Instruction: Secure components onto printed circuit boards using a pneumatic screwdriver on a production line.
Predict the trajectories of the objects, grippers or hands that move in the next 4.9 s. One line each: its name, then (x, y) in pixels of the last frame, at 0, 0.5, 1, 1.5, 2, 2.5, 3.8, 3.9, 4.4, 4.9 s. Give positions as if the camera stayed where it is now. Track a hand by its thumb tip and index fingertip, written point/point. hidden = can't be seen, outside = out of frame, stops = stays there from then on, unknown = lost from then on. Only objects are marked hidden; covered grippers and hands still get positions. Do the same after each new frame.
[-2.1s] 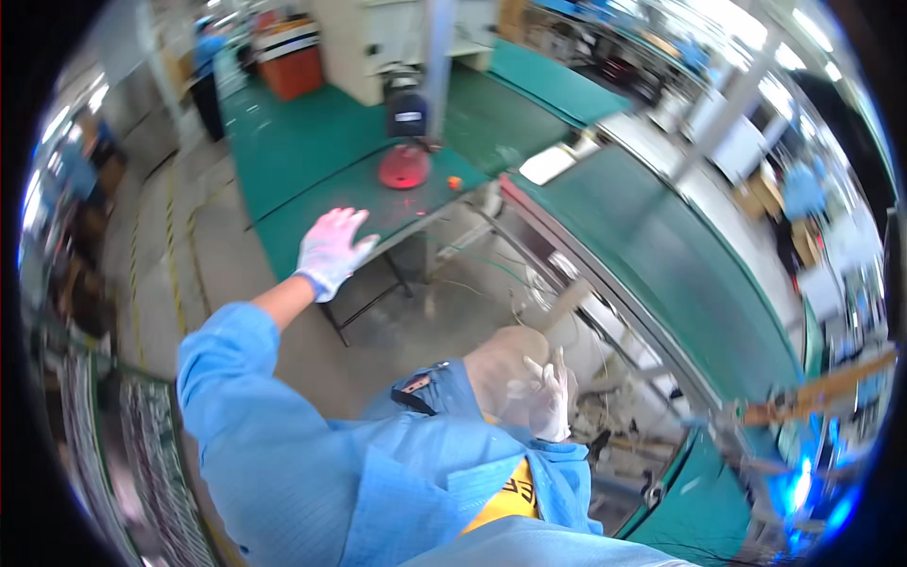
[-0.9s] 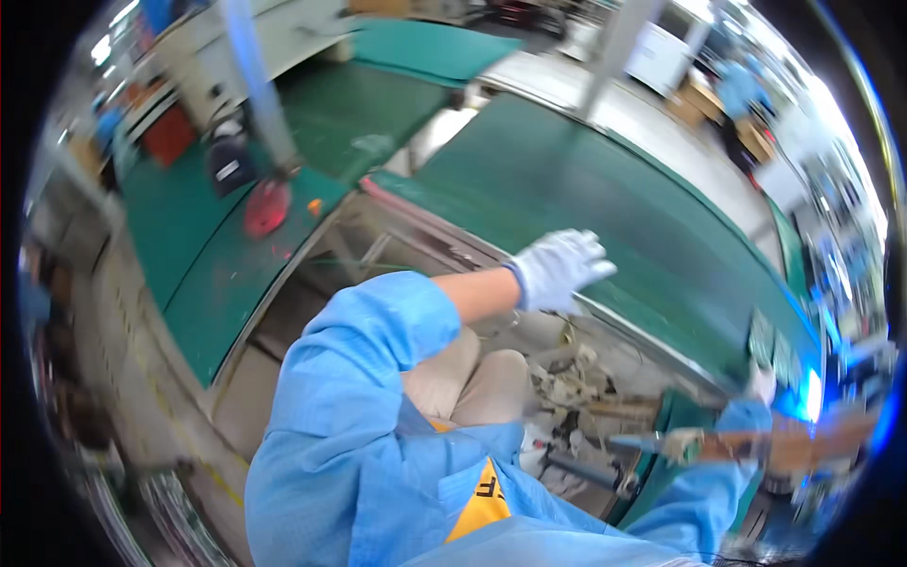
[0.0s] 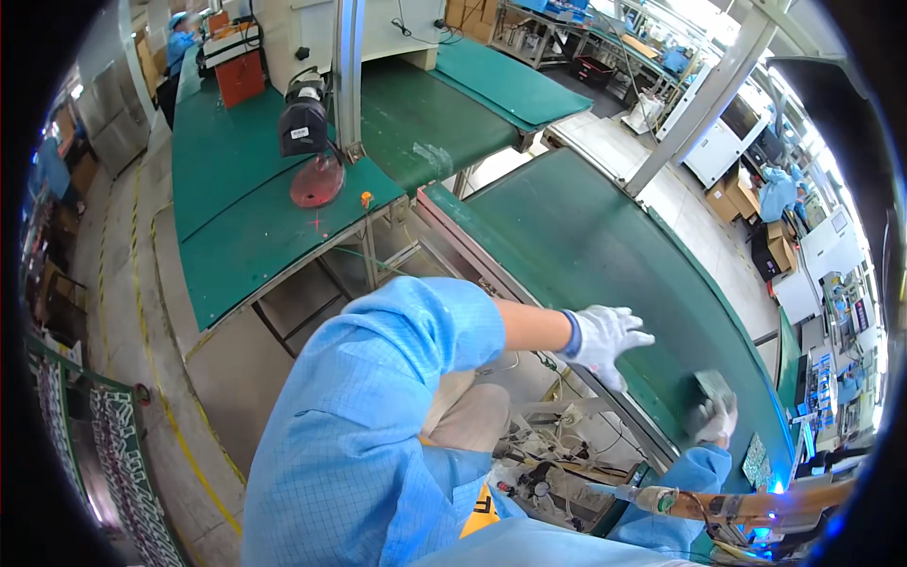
hanging pneumatic dispenser with orange barrel and blue tip: (701, 506) (701, 506) (727, 498) (730, 494) (733, 478) (721, 452) (687, 342) stops
cream circuit board with green underside: (709, 390) (650, 300) (387, 232) (281, 220) (301, 206) (297, 186) (519, 338) stops
left hand: (618, 389)/(648, 334) (642, 311)/(648, 303) (368, 226)/(377, 202) (264, 222)/(272, 202) (275, 205)/(290, 193) (275, 182)/(289, 172) (507, 356)/(535, 333) (507, 355)/(534, 332) (506, 350)/(530, 333) (489, 339)/(505, 332)
right hand: (717, 398)/(733, 395) (709, 349)/(688, 348) (735, 555)/(761, 470) (732, 466)/(745, 434) (724, 444)/(736, 419) (706, 427)/(723, 389) (671, 308)/(652, 270) (661, 307)/(647, 273) (675, 312)/(651, 284) (697, 336)/(678, 299)

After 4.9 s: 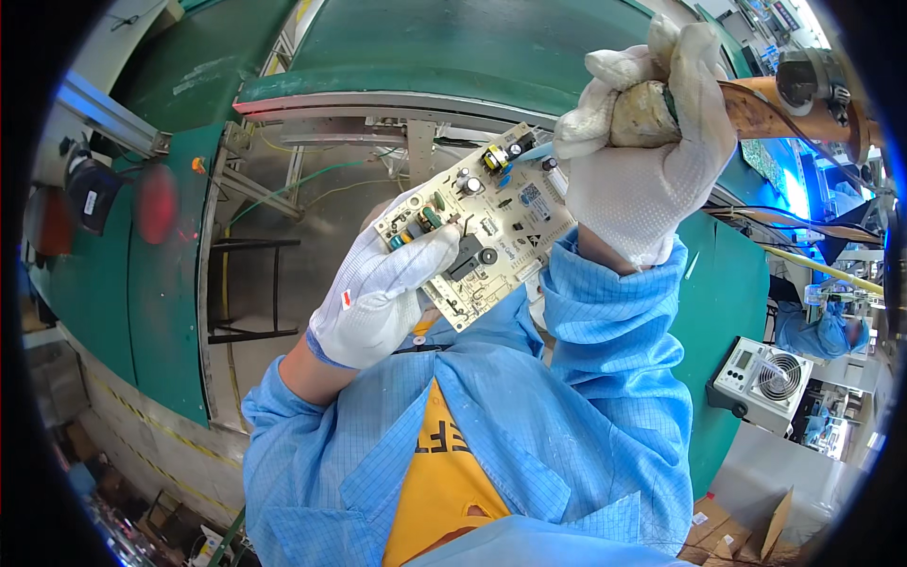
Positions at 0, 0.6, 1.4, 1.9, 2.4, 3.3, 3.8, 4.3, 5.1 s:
hanging pneumatic dispenser with orange barrel and blue tip: (745, 109) (759, 117) (770, 120) (747, 116) (829, 178) (821, 249) stops
cream circuit board with green underside: (479, 227) (472, 218) (460, 210) (442, 198) (293, 197) (135, 94) stops
cream circuit board with green underside: (757, 159) (757, 159) (757, 159) (757, 159) (757, 159) (757, 159) (757, 159) (756, 123) (723, 62)
left hand: (440, 238)/(452, 203) (441, 266)/(436, 210) (399, 217)/(421, 182) (365, 213)/(402, 174) (322, 178)/(349, 116) (254, 0)/outside (508, 83)/(523, 38) (481, 73)/(474, 56) (677, 115)/(696, 69)
right hand: (750, 96)/(699, 41) (750, 101)/(694, 53) (774, 119)/(711, 65) (733, 116)/(679, 70) (809, 169)/(750, 113) (711, 120)/(697, 126) (737, 128)/(741, 135) (726, 131)/(731, 133) (659, 72)/(656, 79)

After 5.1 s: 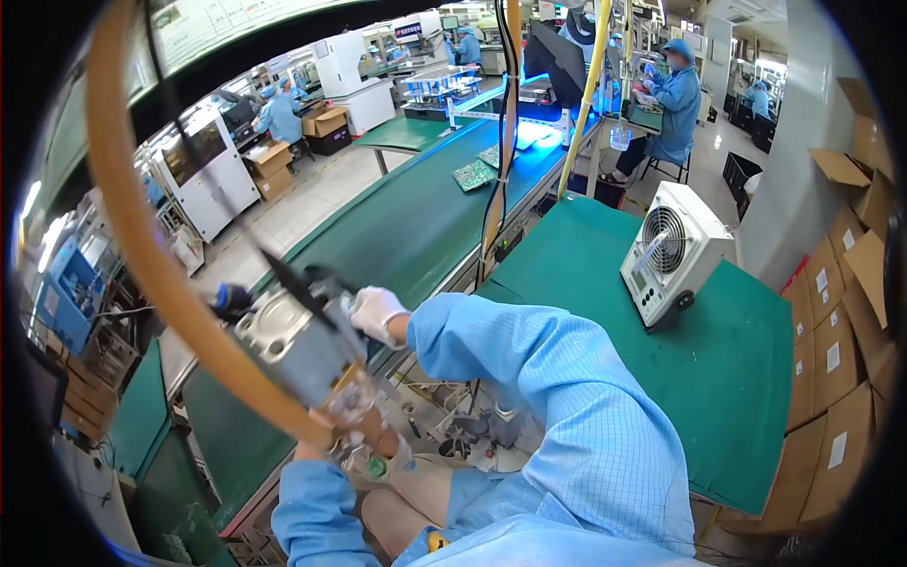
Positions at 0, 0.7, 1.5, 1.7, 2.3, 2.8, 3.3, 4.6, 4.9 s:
hanging pneumatic dispenser with orange barrel and blue tip: (366, 422) (413, 389) (325, 497) (326, 492) (327, 506) (284, 507) (279, 488) (271, 461) (269, 463)
cream circuit board with green underside: (335, 288) (262, 484) outside outside outside outside outside (287, 551) (288, 550)
left hand: (371, 343)/(343, 304) (264, 490)/(259, 469) outside outside outside outside/(284, 552) (328, 543)/(323, 516) (340, 535)/(334, 504) (339, 532)/(336, 505)
right hand: (355, 309)/(365, 308) (505, 261)/(425, 266) (359, 414)/(348, 364) (362, 410)/(347, 360) (361, 427)/(345, 416) (306, 458)/(282, 430) (285, 461)/(263, 446) (265, 465)/(246, 460) (262, 471)/(246, 455)

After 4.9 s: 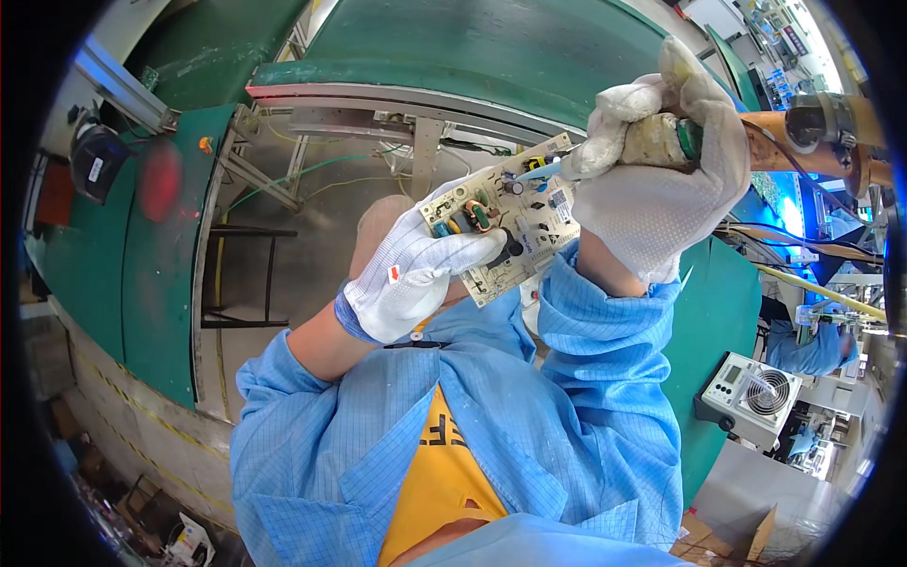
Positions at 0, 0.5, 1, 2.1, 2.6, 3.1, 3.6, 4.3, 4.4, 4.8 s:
hanging pneumatic dispenser with orange barrel and blue tip: (760, 142) (750, 129) (758, 129) (764, 148) (759, 145) (737, 207) (786, 279) (764, 296) stops
cream circuit board with green underside: (505, 220) (495, 222) (493, 223) (470, 202) (471, 208) (374, 133) (209, 56) (172, 78) stops
cream circuit board with green underside: (765, 190) (765, 190) (765, 190) (765, 190) (765, 190) (765, 190) (765, 190) (765, 190) (765, 190) (751, 159)
left hand: (499, 239)/(506, 194) (458, 275)/(485, 241) (459, 287)/(481, 241) (419, 242)/(427, 194) (400, 214)/(429, 190) (350, 175)/(355, 157) (200, 77)/(190, 55) (546, 131)/(549, 75) stops
right hand: (681, 95)/(656, 42) (704, 101)/(661, 49) (716, 97)/(672, 61) (738, 124)/(694, 85) (738, 127)/(700, 89) (786, 215)/(710, 146) (773, 194)/(747, 192) (740, 182)/(759, 170) (739, 197)/(756, 178) (734, 178)/(736, 170)

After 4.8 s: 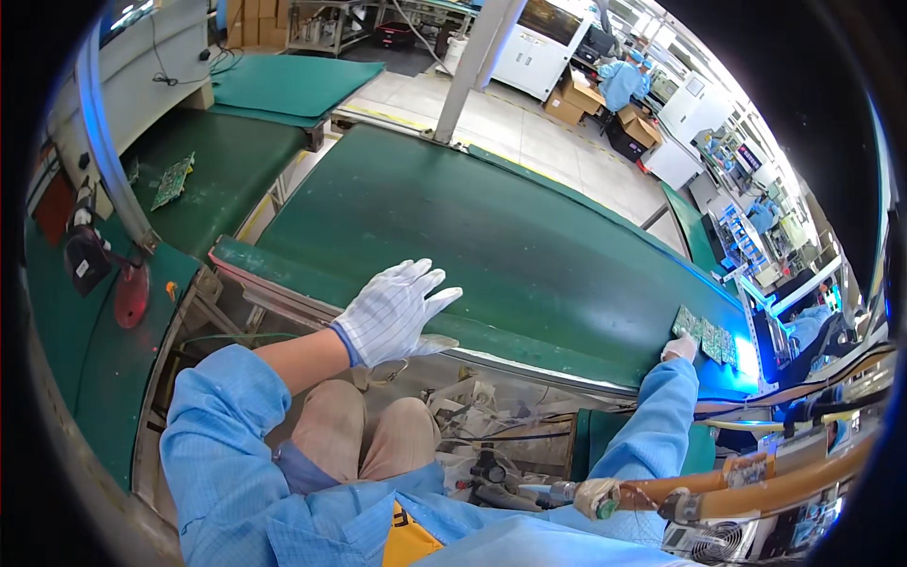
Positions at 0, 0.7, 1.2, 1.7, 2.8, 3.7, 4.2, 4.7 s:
hanging pneumatic dispenser with orange barrel and blue tip: (649, 495) (649, 495) (649, 495) (674, 493) (685, 454) (629, 465) (581, 411) (558, 426)
cream circuit board with green underside: (689, 326) (622, 305) (446, 273) (243, 334) (150, 341) (215, 391) (334, 451) (334, 462)
left hand: (451, 343)/(458, 289) (475, 329)/(480, 266) (455, 276)/(454, 248) (201, 349)/(213, 316) (113, 365)/(120, 349) (213, 398)/(229, 352) (329, 456)/(355, 417) (332, 471)/(366, 425)
right hand: (678, 343)/(681, 333) (625, 305)/(629, 305) (642, 283)/(620, 267) (654, 520)/(690, 414) (622, 460)/(640, 386) (542, 486)/(580, 363) (488, 404)/(494, 279) (466, 414)/(441, 333)

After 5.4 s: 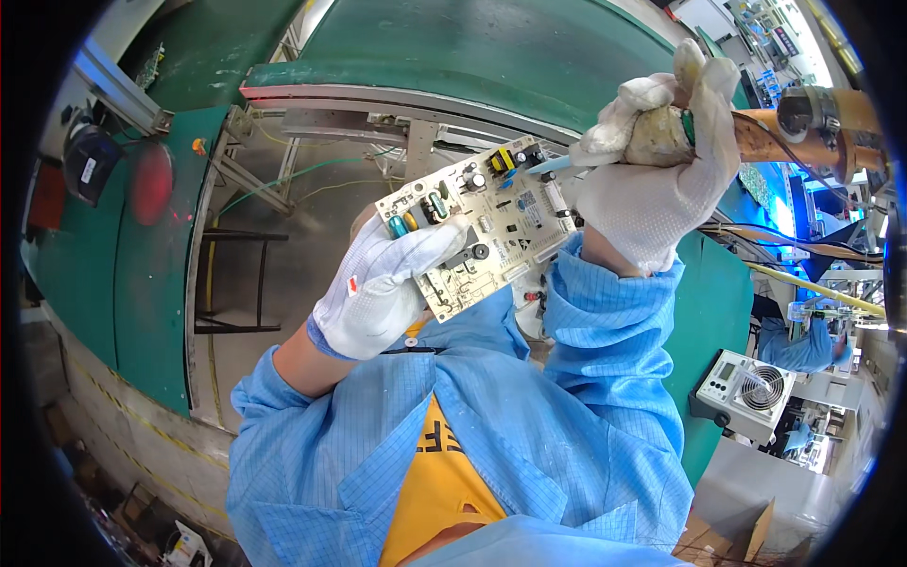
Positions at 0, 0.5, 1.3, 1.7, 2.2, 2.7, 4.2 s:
hanging pneumatic dispenser with orange barrel and blue tip: (754, 135) (755, 137) (753, 141) (766, 155) (755, 163) (757, 149) hidden
cream circuit board with green underside: (479, 227) (486, 230) (477, 222) (465, 211) (459, 209) (417, 170) (188, 71)
left hand: (431, 246)/(458, 213) (443, 240)/(473, 212) (422, 220)/(443, 195) (413, 207)/(439, 185) (385, 207)/(413, 184) (372, 164)/(406, 148) (537, 109)/(522, 74)
right hand: (730, 109)/(681, 50) (736, 103)/(689, 53) (728, 116)/(698, 70) (748, 127)/(696, 80) (731, 137)/(703, 100) (795, 168)/(727, 96) (739, 202)/(755, 194)

